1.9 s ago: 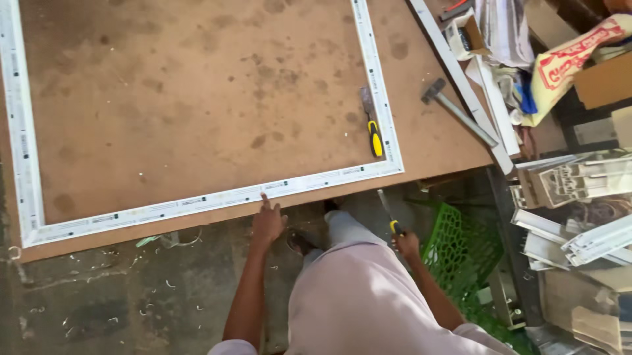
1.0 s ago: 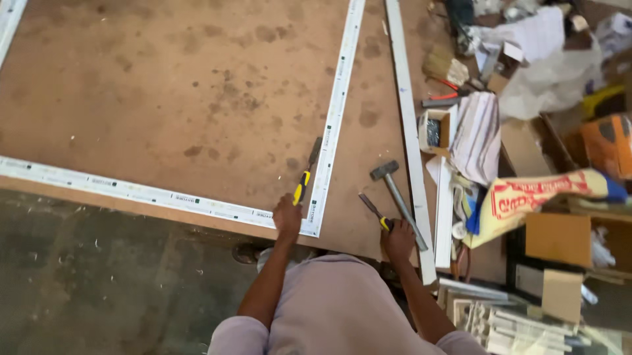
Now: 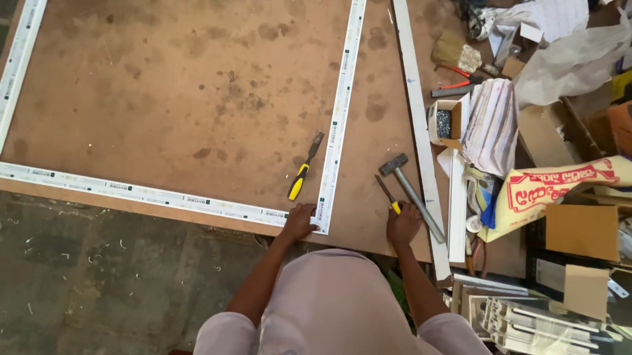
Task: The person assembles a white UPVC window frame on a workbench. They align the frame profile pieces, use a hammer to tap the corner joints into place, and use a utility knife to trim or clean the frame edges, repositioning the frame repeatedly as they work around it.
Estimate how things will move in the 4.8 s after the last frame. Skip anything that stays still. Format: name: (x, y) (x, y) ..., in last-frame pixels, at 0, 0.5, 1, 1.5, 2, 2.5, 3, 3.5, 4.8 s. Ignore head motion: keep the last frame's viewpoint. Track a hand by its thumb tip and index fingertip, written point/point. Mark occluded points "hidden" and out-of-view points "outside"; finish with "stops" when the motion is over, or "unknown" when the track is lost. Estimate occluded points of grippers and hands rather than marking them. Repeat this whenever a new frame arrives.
white UPVC window frame: (183, 79) (183, 79) (187, 74) (168, 86) (172, 99) (190, 72) (179, 69) (164, 65) (157, 73)
left hand: (324, 228)/(320, 206) (329, 221)/(323, 207) (339, 218)/(323, 201) (271, 286)/(253, 251) (186, 347)/(183, 312) (47, 278)/(51, 261) (134, 203)/(89, 198) (149, 202)/(96, 207) (153, 178)/(106, 167)
right hand: (388, 202)/(400, 196) (390, 201)/(403, 196) (392, 201)/(405, 196) (332, 151)/(316, 124) (322, 169)/(310, 162) (382, 192)/(378, 177) (303, 231)/(307, 213) (319, 233)/(320, 210) (325, 229)/(329, 210)

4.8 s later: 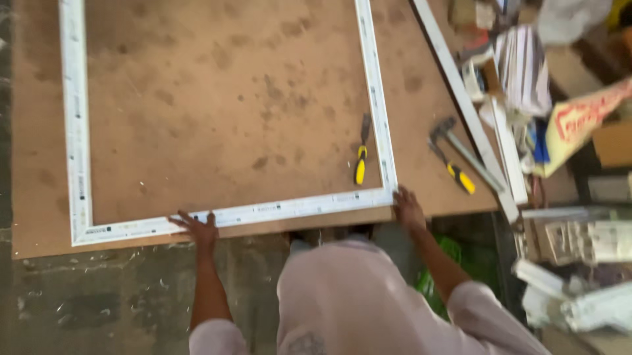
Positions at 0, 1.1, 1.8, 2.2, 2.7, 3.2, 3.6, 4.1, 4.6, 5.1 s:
white UPVC window frame: (225, 89) (286, 102) stops
narrow yellow-handled chisel: (451, 168) (442, 160) (420, 136) (417, 136) (404, 115) (404, 115) (404, 115) (404, 115) (404, 115) (399, 86)
wide yellow-handled chisel: (362, 150) (362, 150) (359, 147) (366, 183) (395, 179) (413, 165) (401, 162) (400, 167) (399, 163) (395, 161)
left hand: (212, 200)/(164, 201) (386, 204)/(366, 185) (362, 159)/(340, 156) (369, 187)/(370, 188) (403, 182)/(400, 182) (378, 195)/(351, 185) (407, 203)/(392, 188) (393, 171)/(380, 154) (392, 169)/(381, 157) (388, 171)/(378, 158)
right hand: (389, 204)/(389, 185) (443, 171)/(449, 157) (417, 145)/(426, 135) (420, 157)/(427, 153) (408, 175)/(408, 183) (427, 151)/(429, 150) (412, 141)/(409, 138) (405, 147)/(402, 144) (403, 143)/(398, 140) (406, 103)/(406, 87)

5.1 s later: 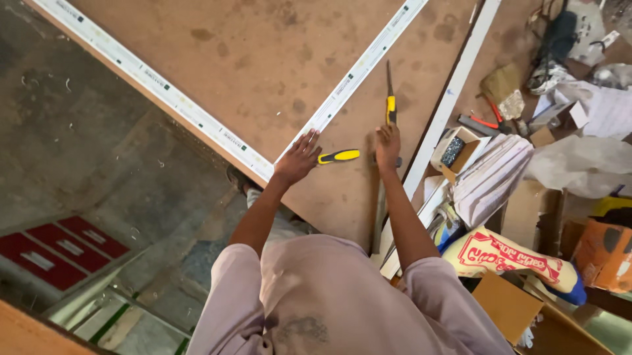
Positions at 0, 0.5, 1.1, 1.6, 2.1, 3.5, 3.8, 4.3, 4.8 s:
narrow yellow-handled chisel: (391, 99) (409, 93) stops
metal-handled hammer: (381, 199) (374, 197) (380, 201) (386, 196) (388, 200) (386, 199) (387, 209) (391, 198) (379, 227)
right hand: (375, 113)/(391, 101) (371, 175)/(394, 155) (370, 195)/(369, 196) (388, 174)/(382, 183) (392, 182)/(383, 186) (391, 179)/(385, 187) (392, 191)/(382, 190) (398, 181)/(391, 186) (380, 208)/(377, 216)

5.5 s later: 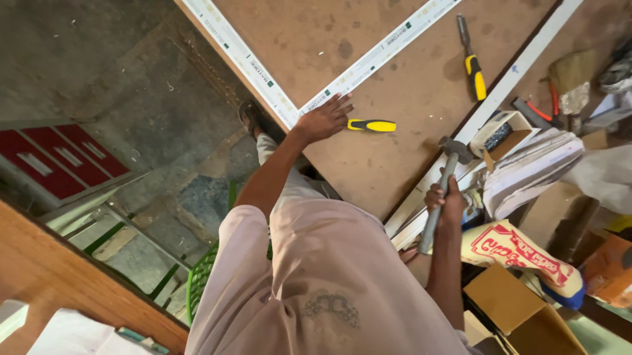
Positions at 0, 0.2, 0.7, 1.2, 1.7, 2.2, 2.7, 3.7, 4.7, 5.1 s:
wide yellow-handled chisel: (354, 124) (354, 123) (349, 132) (348, 133) (345, 132) (345, 135) (345, 131) (353, 131) (341, 120) (339, 113)
metal-handled hammer: (441, 193) (417, 181) (398, 199) (427, 206) (399, 189) (407, 208) (412, 182) (419, 203) (404, 175) (409, 167)
left hand: (342, 125)/(344, 119) (344, 124)/(343, 119) (339, 133)/(333, 128) (343, 134)/(340, 127) (339, 132)/(334, 125) (339, 137)/(333, 132) (338, 134)/(336, 128) (337, 134)/(349, 121) (334, 121)/(333, 112) (335, 113)/(332, 103)
right hand: (452, 175)/(440, 169) (427, 163)/(419, 160) (400, 179)/(397, 185) (432, 186)/(424, 190) (403, 169)/(397, 172) (408, 186)/(401, 187) (415, 161)/(410, 169) (419, 184)/(415, 186) (411, 156)/(406, 161) (409, 152)/(402, 147)

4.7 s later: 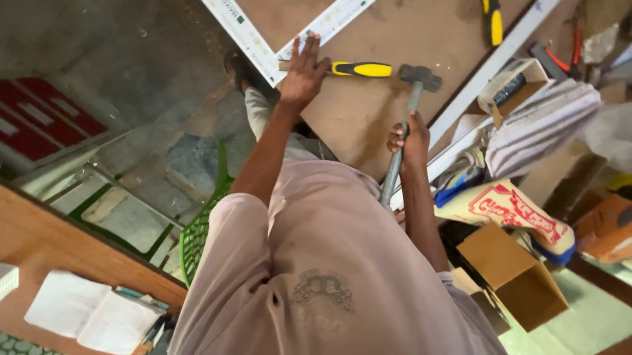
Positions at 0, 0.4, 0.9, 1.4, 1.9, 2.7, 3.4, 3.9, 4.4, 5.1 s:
wide yellow-handled chisel: (337, 68) (335, 59) (332, 60) (332, 54) (330, 50) (327, 71) (328, 60) (325, 66) (323, 67) (319, 66)
metal-handled hammer: (405, 131) (411, 122) (413, 120) (414, 119) (415, 101) (408, 139) (425, 103) (403, 138) (412, 133) (402, 137)
left hand: (329, 69)/(328, 58) (331, 59)/(327, 47) (326, 59)/(325, 49) (325, 55)/(322, 43) (325, 51)/(321, 38) (321, 70)/(315, 67) (321, 61)/(319, 56) (320, 68)/(316, 64) (315, 68)/(314, 63) (314, 68)/(309, 64)
right hand: (413, 110)/(408, 116) (412, 105)/(405, 99) (413, 99)/(406, 93) (412, 95)/(403, 91) (418, 81)/(409, 80) (409, 119)/(400, 113) (433, 83)/(426, 85) (404, 115)/(398, 121) (418, 108)/(411, 123) (402, 115)/(396, 120)

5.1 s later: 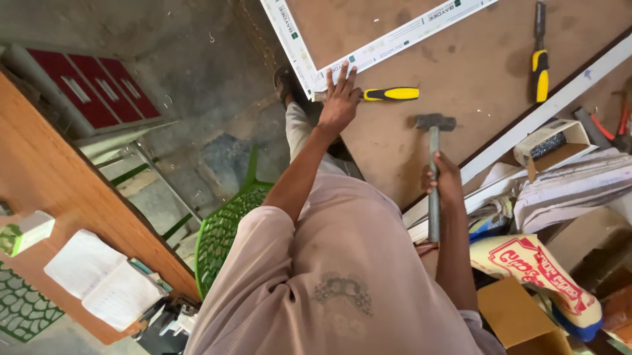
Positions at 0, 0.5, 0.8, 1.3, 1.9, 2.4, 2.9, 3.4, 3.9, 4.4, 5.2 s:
wide yellow-handled chisel: (367, 95) (365, 97) (371, 87) (371, 86) (373, 122) (298, 81) (302, 111) (287, 117) (276, 110) (278, 100) (295, 79)
metal-handled hammer: (433, 175) (441, 171) (445, 170) (456, 156) (413, 177) (384, 182) (276, 193) (226, 167) (225, 121) (216, 93) (247, 60)
left hand: (362, 96)/(359, 91) (359, 95)/(359, 91) (363, 87)/(363, 84) (366, 89)/(364, 83) (364, 121)/(366, 116) (292, 80)/(292, 77) (292, 96)/(304, 101) (293, 104)/(296, 112) (280, 110)/(284, 115) (286, 101)/(289, 103) (294, 96)/(301, 96)
right hand: (437, 153)/(430, 157) (446, 151)/(438, 154) (452, 148)/(443, 149) (466, 136)/(452, 147) (416, 158)/(409, 162) (400, 162)/(381, 157) (295, 187)/(281, 186) (244, 157)/(235, 159) (240, 109)/(240, 111) (243, 95)/(236, 99) (266, 58)/(266, 59)

